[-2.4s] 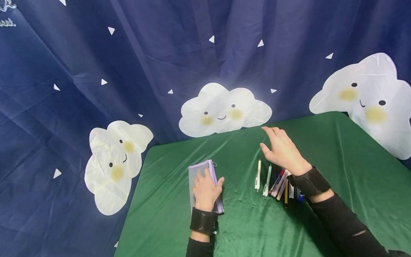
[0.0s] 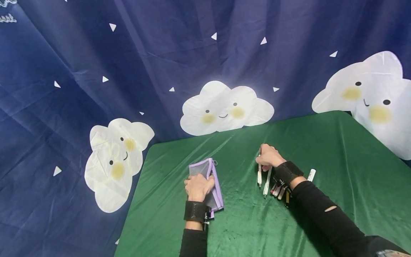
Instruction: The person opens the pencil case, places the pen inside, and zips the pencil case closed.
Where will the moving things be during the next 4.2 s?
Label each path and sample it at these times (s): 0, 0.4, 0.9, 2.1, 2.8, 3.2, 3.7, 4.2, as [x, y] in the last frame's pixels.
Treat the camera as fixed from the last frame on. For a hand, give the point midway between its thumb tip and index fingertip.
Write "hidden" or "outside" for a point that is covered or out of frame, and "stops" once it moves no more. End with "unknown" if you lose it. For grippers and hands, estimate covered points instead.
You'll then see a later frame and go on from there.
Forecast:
cream white pen: [259, 171] [256, 159] [252, 152] [232, 146] [220, 155] [215, 161] [212, 167] [209, 169]
right hand: [261, 158] [257, 145] [255, 137] [236, 134] [224, 143] [220, 150] [215, 159] [211, 166]

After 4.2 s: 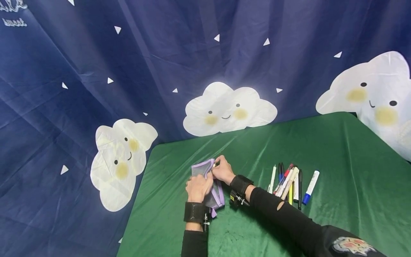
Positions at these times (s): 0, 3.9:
right hand: [214, 167] [208, 195]

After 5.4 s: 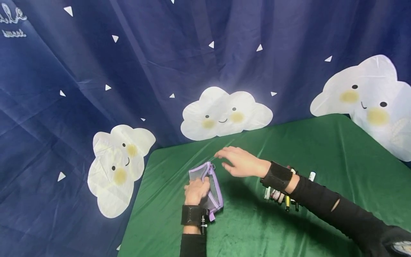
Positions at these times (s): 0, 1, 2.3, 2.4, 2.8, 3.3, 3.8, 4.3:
pale mint-white pen: [268, 189] [268, 189] [267, 185] [268, 185] [266, 180] [264, 167] [258, 157] [251, 149]
right hand: [219, 162] [257, 159] [269, 176] [270, 175] [266, 163] [264, 153] [262, 142] [255, 135]

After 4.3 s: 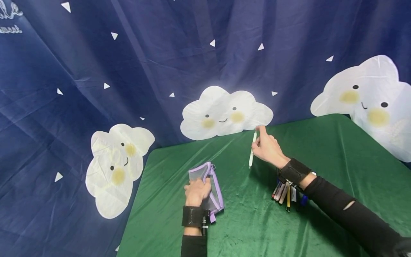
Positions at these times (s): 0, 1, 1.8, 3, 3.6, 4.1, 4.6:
pale mint-white pen: [253, 149] [237, 144] [223, 156] [210, 171] [208, 175] hidden hidden
right hand: [256, 135] [241, 131] [227, 142] [212, 165] [209, 172] [207, 178] [203, 180]

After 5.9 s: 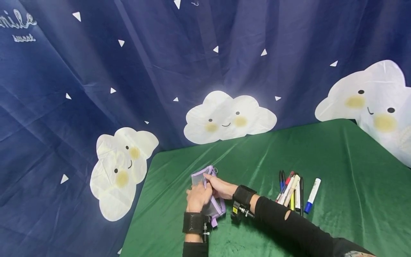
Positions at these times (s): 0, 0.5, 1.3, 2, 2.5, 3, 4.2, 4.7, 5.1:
right hand: [202, 184] [198, 184] [197, 184] [197, 187] [197, 187] [198, 188] [208, 174] [224, 163] [251, 153]

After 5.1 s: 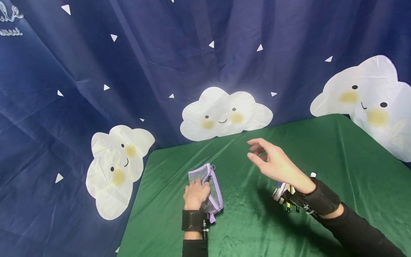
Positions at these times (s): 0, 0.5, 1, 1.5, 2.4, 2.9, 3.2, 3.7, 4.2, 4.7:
white marker with blue cap: [311, 178] [311, 178] [311, 178] [311, 178] [313, 190] [310, 173] [301, 164] [282, 152] [267, 142] [258, 135]
right hand: [249, 150] [288, 149] [312, 160] [317, 172] [319, 177] [317, 156] [306, 146] [287, 135] [271, 125] [261, 120]

